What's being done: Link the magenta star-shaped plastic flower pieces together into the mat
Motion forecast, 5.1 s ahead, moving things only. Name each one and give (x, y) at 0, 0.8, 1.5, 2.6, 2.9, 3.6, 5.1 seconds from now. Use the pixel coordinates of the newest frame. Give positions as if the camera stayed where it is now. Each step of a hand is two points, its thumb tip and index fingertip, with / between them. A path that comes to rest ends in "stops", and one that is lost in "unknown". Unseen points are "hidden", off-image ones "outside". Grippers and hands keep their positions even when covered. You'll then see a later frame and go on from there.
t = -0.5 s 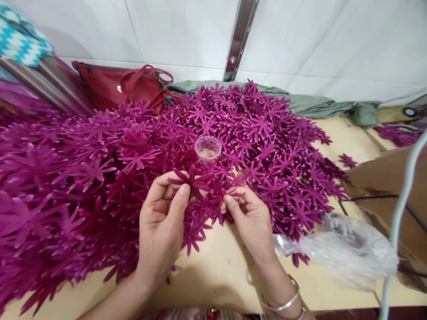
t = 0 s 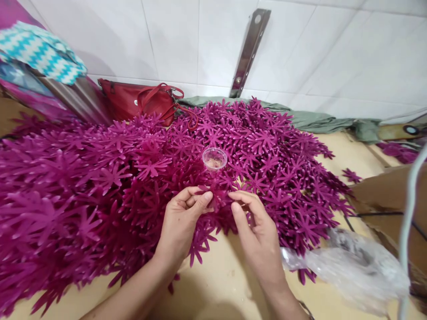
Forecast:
magenta star-shaped plastic flower: (232, 196) (250, 183) (236, 194) (238, 195) (243, 193) (235, 195) (230, 197)
magenta star-shaped plastic flower: hidden hidden hidden (213, 189) (204, 185) (198, 179) hidden
left hand: (213, 192)/(208, 193) (203, 186)/(203, 182) unknown
right hand: (234, 205)/(228, 197) (254, 183)/(254, 185) (230, 194)/(228, 197) (230, 193)/(230, 199) (233, 194)/(230, 197) (232, 192)/(232, 196) (230, 199)/(227, 211)

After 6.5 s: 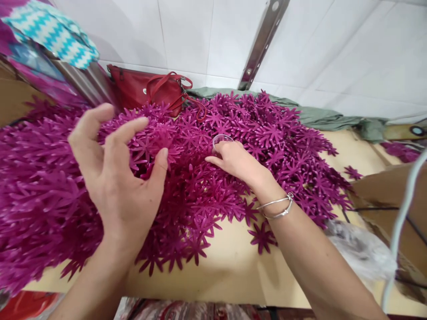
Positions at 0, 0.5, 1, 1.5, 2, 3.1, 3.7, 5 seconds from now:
magenta star-shaped plastic flower: hidden hidden hidden hidden hidden (215, 188) (210, 203) (203, 180)
left hand: (174, 160)/(160, 125) (218, 204)/(227, 196) (193, 193)/(208, 187) (203, 205)/(201, 201) (202, 206)/(211, 194) (209, 190)/(211, 187) (212, 207)/(215, 201) (203, 185)/(202, 176)
right hand: (206, 156)/(214, 158) (210, 156)/(217, 151) (257, 210)/(249, 198) (266, 197)/(262, 194) (249, 196)/(243, 196) (216, 186)/(218, 185) (213, 160)/(215, 162) (207, 203)/(200, 190)

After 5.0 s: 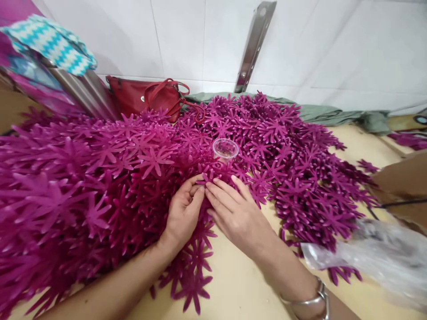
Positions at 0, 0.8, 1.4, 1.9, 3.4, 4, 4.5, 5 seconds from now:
magenta star-shaped plastic flower: (207, 181) (221, 192) (219, 191) (225, 188) (220, 189) (223, 193) (224, 194) (218, 188)
left hand: (208, 186)/(206, 178) (222, 196)/(217, 191) (216, 187)/(215, 186) (219, 191)/(220, 186) (220, 193)/(216, 190) (224, 200)/(221, 192) (225, 200)/(221, 194) (219, 191)/(212, 191)
right hand: (214, 207)/(205, 192) (220, 196)/(223, 182) (223, 199)/(221, 199) (226, 191)/(230, 175) (226, 192)/(221, 183) (227, 190)/(224, 189) (227, 188)/(224, 192) (226, 157)/(222, 153)

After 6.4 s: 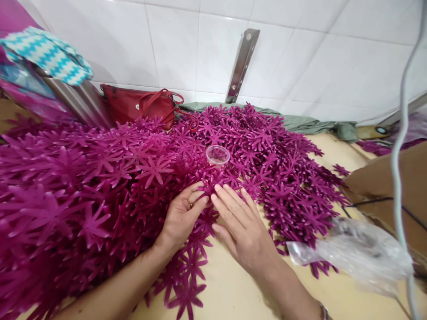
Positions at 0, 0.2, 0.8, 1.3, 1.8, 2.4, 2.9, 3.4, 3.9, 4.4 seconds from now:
magenta star-shaped plastic flower: (210, 189) (212, 192) (215, 195) (212, 193) (209, 196) (213, 196) (214, 197) (214, 193) (218, 199) (215, 192)
left hand: (212, 197)/(206, 183) (213, 197)/(206, 184) (207, 192)/(207, 193) (206, 191)/(204, 193) (206, 191)/(204, 193) (207, 193)/(209, 184) (213, 198)/(210, 190) (209, 195)/(205, 184) (215, 197)/(215, 195) (210, 194)/(210, 194)
right hand: (214, 224)/(207, 197) (219, 214)/(211, 192) (222, 189)/(218, 185) (218, 192)/(221, 183) (212, 201)/(206, 189) (214, 199)/(214, 206) (214, 195)/(216, 208) (215, 197)/(214, 187) (223, 193)/(220, 209) (216, 196)/(219, 183)

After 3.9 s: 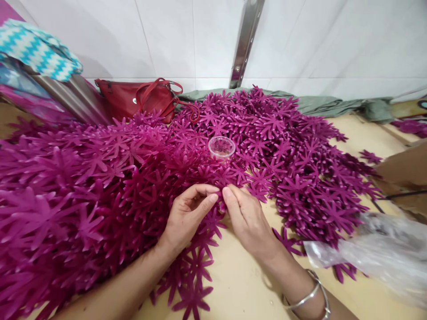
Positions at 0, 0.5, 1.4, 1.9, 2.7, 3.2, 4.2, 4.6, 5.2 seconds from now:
right hand: (226, 189)/(224, 206) (219, 193)/(222, 178) (220, 195)/(219, 194) (220, 194)/(220, 193) (227, 189)/(224, 190) (219, 195)/(221, 191) (218, 196)/(215, 197) (220, 196)/(212, 199) (218, 195)/(214, 196)

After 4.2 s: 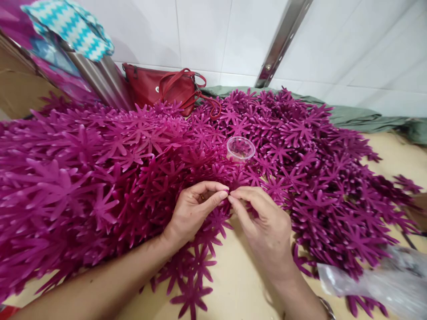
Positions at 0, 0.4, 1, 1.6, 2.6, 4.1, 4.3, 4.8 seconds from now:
right hand: (232, 198)/(229, 199) (234, 198)/(225, 200) (232, 198)/(227, 197) (235, 198)/(230, 199) (235, 193)/(237, 181) (235, 196)/(230, 198) stops

